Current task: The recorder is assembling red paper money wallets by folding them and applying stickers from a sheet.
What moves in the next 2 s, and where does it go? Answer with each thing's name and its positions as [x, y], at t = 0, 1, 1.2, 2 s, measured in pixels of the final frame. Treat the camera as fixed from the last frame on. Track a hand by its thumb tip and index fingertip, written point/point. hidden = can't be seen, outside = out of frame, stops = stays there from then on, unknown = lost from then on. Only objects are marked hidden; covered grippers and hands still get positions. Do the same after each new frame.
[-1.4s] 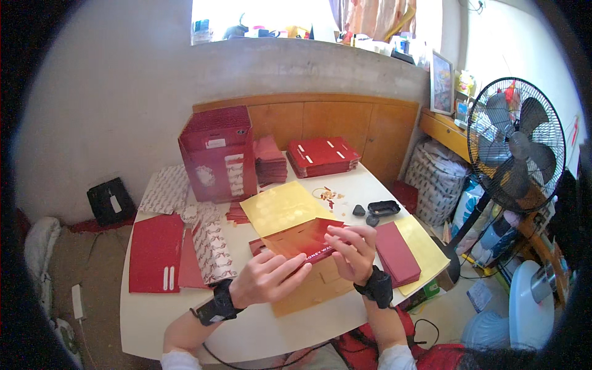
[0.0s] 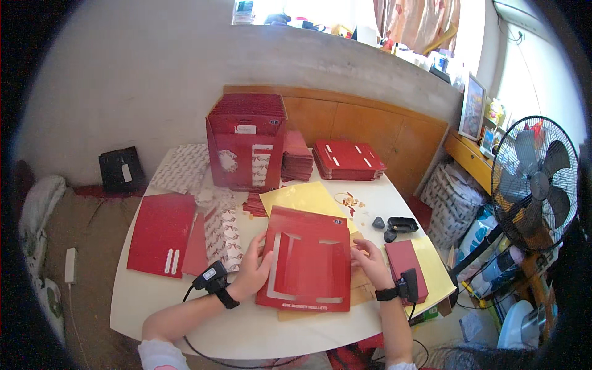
red money wallet package: [307, 260] [309, 267] [309, 269] [322, 272]
left hand: [274, 255]/[267, 233] [269, 247]/[265, 227] [270, 248]/[265, 230] [253, 260]/[259, 244]
right hand: [351, 248]/[352, 241] [358, 248]/[356, 233] [357, 246]/[355, 233] [372, 240]/[370, 246]

